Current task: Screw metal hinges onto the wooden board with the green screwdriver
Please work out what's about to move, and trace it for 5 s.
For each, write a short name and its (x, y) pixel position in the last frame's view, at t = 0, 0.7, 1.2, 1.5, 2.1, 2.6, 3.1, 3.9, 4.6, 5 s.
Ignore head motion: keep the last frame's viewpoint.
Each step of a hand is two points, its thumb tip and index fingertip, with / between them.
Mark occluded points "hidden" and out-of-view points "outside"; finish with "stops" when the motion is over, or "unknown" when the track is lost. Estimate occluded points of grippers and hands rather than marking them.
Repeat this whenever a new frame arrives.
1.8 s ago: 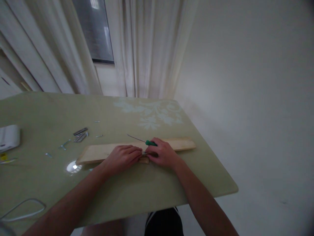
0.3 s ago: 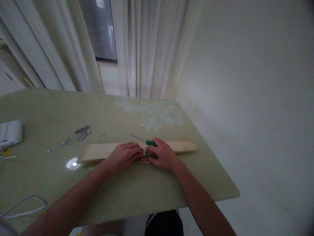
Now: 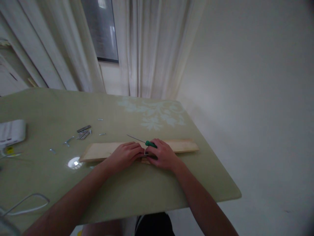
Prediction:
green-handled screwdriver: (146, 143) (147, 144) (152, 137) (153, 135) (152, 136) (153, 136) (152, 137) (163, 135) (164, 172) (168, 164)
left hand: (143, 154)/(143, 155) (144, 160)/(145, 156) (143, 154)/(145, 152) (143, 155)/(144, 152) (143, 155)/(144, 153) (143, 158)/(146, 157) (142, 157)/(146, 155) (142, 158)/(145, 155) (136, 156)/(144, 154) (137, 156)/(144, 154)
right hand: (148, 158)/(146, 153) (148, 157)/(146, 153) (150, 148)/(148, 148) (151, 145)/(150, 145) (150, 146)/(149, 146) (150, 146)/(149, 145) (150, 146)/(149, 146) (164, 143)/(163, 130) (166, 178)/(162, 168) (171, 168)/(168, 161)

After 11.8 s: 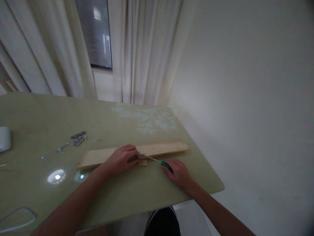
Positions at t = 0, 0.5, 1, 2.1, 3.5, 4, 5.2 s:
green-handled screwdriver: (161, 163) (164, 160) (160, 164) (160, 160) (155, 136) (157, 141) (152, 138)
left hand: (139, 159)/(140, 158) (140, 158)/(140, 158) (139, 159)/(139, 157) (140, 161)/(139, 156) (135, 162)/(138, 147) (135, 161)/(138, 148) (82, 132)/(79, 135)
right hand: (163, 167)/(163, 164) (165, 164)/(165, 161) (162, 167)/(163, 164) (162, 164)/(162, 161) (159, 131)/(162, 131) (159, 135)/(162, 131) (157, 139)/(154, 138)

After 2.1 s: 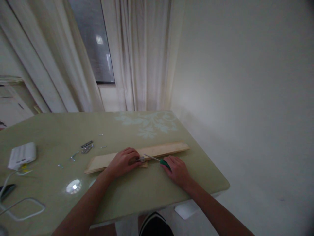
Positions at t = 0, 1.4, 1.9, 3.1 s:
green-handled screwdriver: (160, 161) (152, 138) (154, 142) (152, 141)
left hand: (140, 162)/(140, 158) (136, 165)/(139, 150) (137, 164)/(139, 151) (89, 140)/(88, 143)
right hand: (162, 164)/(162, 162) (154, 133)/(159, 133) (155, 136)/(158, 132) (157, 142)/(154, 141)

